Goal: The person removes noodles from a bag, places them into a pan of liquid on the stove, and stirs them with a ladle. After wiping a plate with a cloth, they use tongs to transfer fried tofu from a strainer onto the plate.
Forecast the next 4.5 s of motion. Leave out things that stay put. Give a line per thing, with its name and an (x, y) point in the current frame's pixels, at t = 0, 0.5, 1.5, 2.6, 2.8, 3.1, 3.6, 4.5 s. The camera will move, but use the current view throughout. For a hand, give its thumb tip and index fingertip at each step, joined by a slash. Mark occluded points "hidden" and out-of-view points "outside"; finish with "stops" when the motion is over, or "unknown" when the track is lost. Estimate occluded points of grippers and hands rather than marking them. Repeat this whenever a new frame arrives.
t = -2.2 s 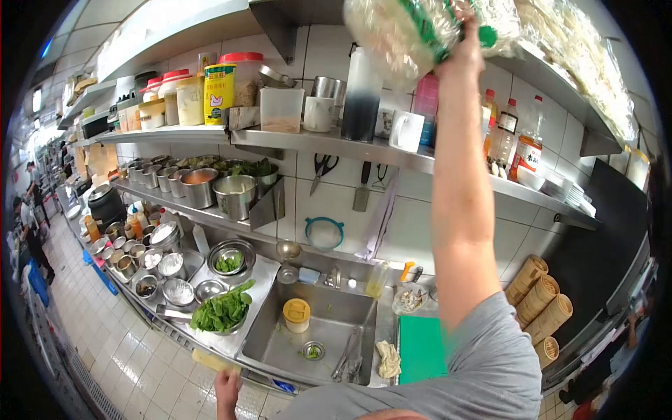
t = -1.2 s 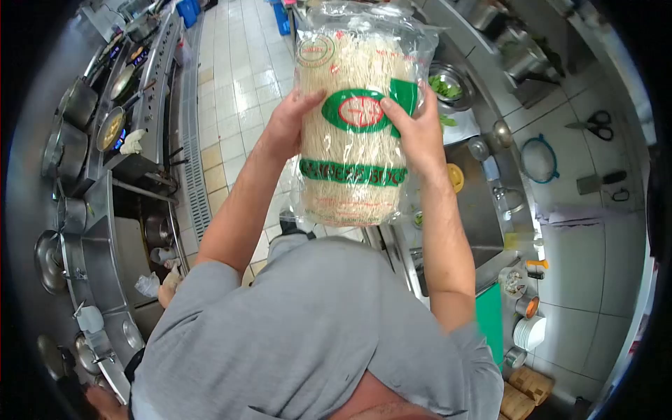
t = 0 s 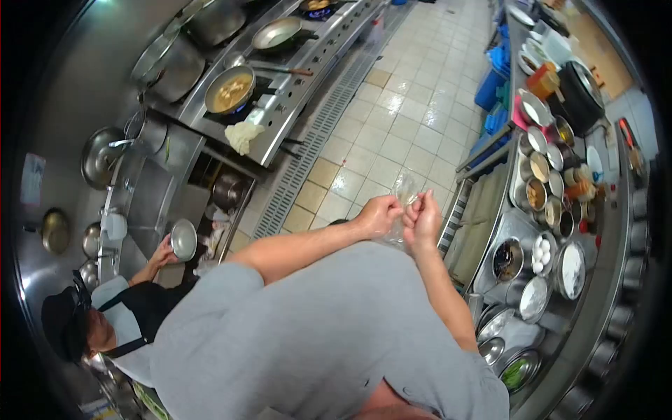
clear plastic noodle bag with green label: (405, 205) (427, 113) (517, 98) (466, 109) (476, 124) (489, 150) (507, 130) (466, 238)
translucent plastic noodle bin: (433, 256) (433, 256) (433, 256) (433, 256) (435, 248) (462, 242) stops
left hand: (401, 202)/(397, 204) (427, 97)/(422, 100) (496, 85)/(486, 65) (469, 71)/(461, 67) (480, 83)/(473, 78) (512, 112)/(507, 101) (557, 99)/(551, 121) (470, 217)/(481, 215)
right hand: (431, 186)/(425, 189) (448, 118)/(445, 114) (503, 125)/(511, 138) (456, 246)/(460, 242) (448, 224)/(448, 220) (480, 164)/(511, 149) (502, 137)/(515, 136) (458, 254)/(460, 257)

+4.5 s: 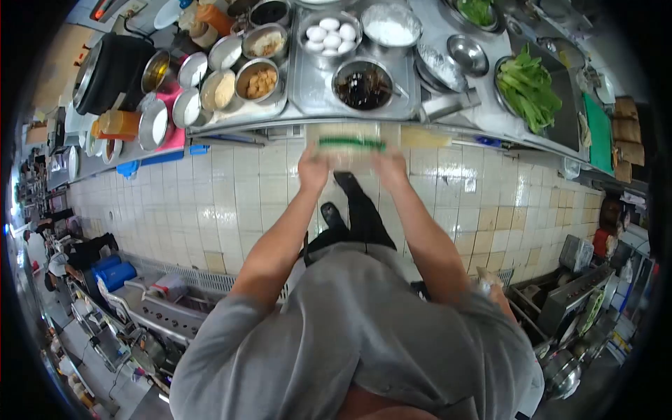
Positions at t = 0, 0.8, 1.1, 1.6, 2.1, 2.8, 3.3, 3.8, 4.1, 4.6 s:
clear plastic noodle bag with green label: (352, 147) (352, 148) (360, 191) (410, 228) (529, 211) (556, 234) hidden hidden hidden hidden
left hand: (326, 155)/(315, 139) (346, 185)/(354, 180) (345, 205)/(353, 207) (371, 204)/(379, 198) (520, 217)/(519, 206) (569, 173)/(566, 165) (553, 198)/(544, 191) (536, 230)/(527, 227) (510, 225)/(499, 223) (419, 183)/(407, 180)
right hand: (374, 149)/(375, 141) (352, 146)/(349, 138) (373, 188)/(369, 185) (454, 233)/(456, 214) (545, 218)/(532, 208) (559, 236)/(558, 236) (568, 166)/(566, 165) (553, 183)/(550, 184) (539, 177)/(538, 179) (495, 167)/(489, 162)

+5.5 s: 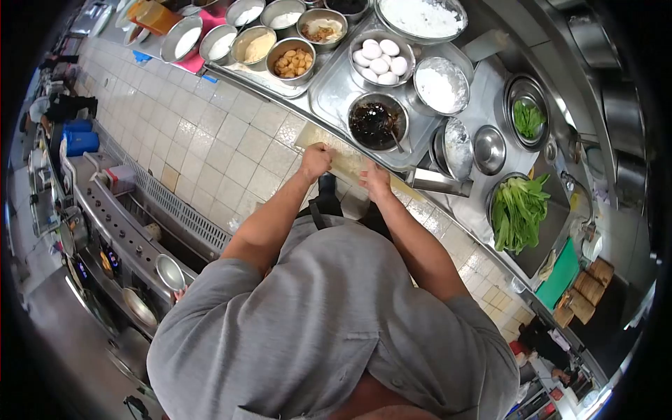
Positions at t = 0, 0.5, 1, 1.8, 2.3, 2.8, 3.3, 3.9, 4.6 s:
bunch of dried white noodles: (344, 160) (344, 160) (344, 160) (344, 160) (344, 160) (327, 145) (327, 146) (310, 167) (249, 176)
left hand: (335, 149)/(334, 152) (333, 137)/(330, 138) (326, 142)/(318, 141) (308, 168)/(314, 168) (304, 174)/(305, 148) (308, 165)/(313, 146) (313, 169)/(317, 146) (277, 201)/(282, 183) (213, 216)/(222, 202)
right hand: (366, 154)/(365, 157) (366, 152)/(366, 155) (367, 165)/(367, 162) (343, 174)/(352, 173) (336, 157)/(336, 159) (333, 167)/(333, 156) (329, 168)/(338, 164) (337, 174)/(347, 167) (327, 138)/(328, 140)

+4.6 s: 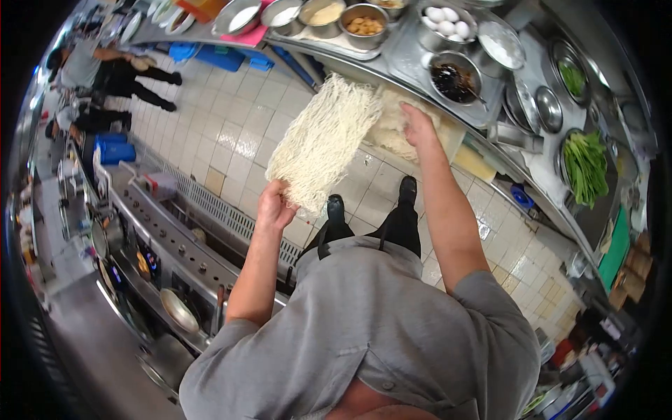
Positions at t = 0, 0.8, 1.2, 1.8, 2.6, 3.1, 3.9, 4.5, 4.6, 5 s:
bunch of dried white noodles: (323, 142) (351, 159) (360, 155) (343, 160) (262, 242) (266, 372) (262, 381) (262, 369) stops
left hand: (286, 179)/(295, 165) (332, 194)/(340, 182) (326, 190)/(341, 178) (312, 200)/(312, 179) (255, 336)/(244, 319) (258, 404)/(256, 400) (234, 402)/(238, 403) (229, 385)/(231, 395) (223, 383)/(227, 394) (223, 378)/(224, 390)
right hand: (403, 101)/(402, 107) (415, 175)/(413, 160) (364, 175)/(362, 166) (406, 172)/(408, 163) (420, 115)/(419, 113) (304, 188)/(306, 186) (223, 190)/(226, 187) (132, 235)/(130, 229) (136, 236)/(135, 229) (130, 250)/(131, 247)

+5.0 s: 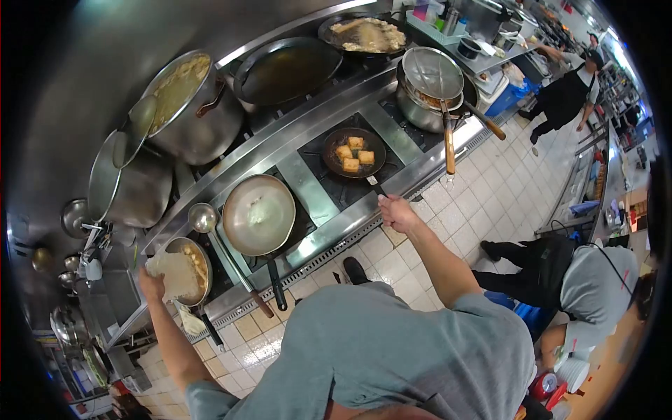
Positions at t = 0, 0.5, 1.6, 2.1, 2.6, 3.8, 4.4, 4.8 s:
bunch of dried white noodles: (173, 274) (174, 273) (176, 272) (172, 274) (159, 274) (171, 300) (173, 298) (174, 295)
small black frying pan: (354, 153) (443, 62) (351, 149) stops
fried tofu cubes: (355, 154) (443, 69) (439, 82) stops
steel ladle with wooden handle: (228, 255) (228, 255) (228, 255) (228, 255) (228, 255) (215, 279) (213, 288) (202, 289)
left hand: (159, 272)/(143, 262) (162, 272)/(147, 264) (169, 277)/(154, 270) (167, 276)/(149, 271) (149, 271)/(137, 260) (168, 310)/(169, 299) (167, 308)/(172, 298) (171, 307)/(177, 297)
right hand: (380, 192)/(383, 201) (468, 102)/(472, 108) (401, 194)/(396, 194) (377, 210)/(372, 208) (337, 283)/(341, 284) (234, 324)/(229, 309) (229, 330)/(222, 314) (232, 333)/(219, 317)

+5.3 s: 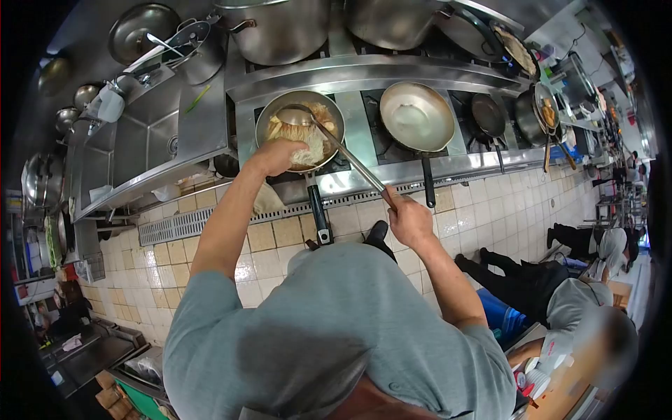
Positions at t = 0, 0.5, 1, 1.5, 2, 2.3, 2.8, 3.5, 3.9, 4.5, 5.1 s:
bunch of dried white noodles: (302, 143) (305, 144) (309, 146) (306, 152) (308, 152) (307, 155) (307, 155) (301, 132) (288, 137) (288, 137) hidden
steel ladle with wooden handle: (340, 150) (347, 153) (362, 158) (360, 165) (353, 162) (342, 162) (369, 168) (348, 158) (335, 153) (403, 198) hidden
left hand: (286, 157)/(306, 146) (287, 156)/(307, 145) (290, 158)/(306, 145) (284, 158)/(303, 145) (289, 161)/(306, 147) (292, 161)/(308, 147) (287, 160)/(306, 147) (291, 118)/(291, 99) (245, 168)/(232, 160) (377, 184)/(373, 174) (510, 312)/(508, 309)
right hand: (393, 210)/(389, 184) (401, 209)/(396, 187) (408, 222)/(406, 201) (401, 225)/(399, 204) (393, 221)/(393, 199) (389, 215)/(386, 193) (409, 229)/(408, 206) (401, 218)/(400, 198) (375, 210)/(372, 201) (434, 246)/(434, 224) (470, 328)/(465, 324)

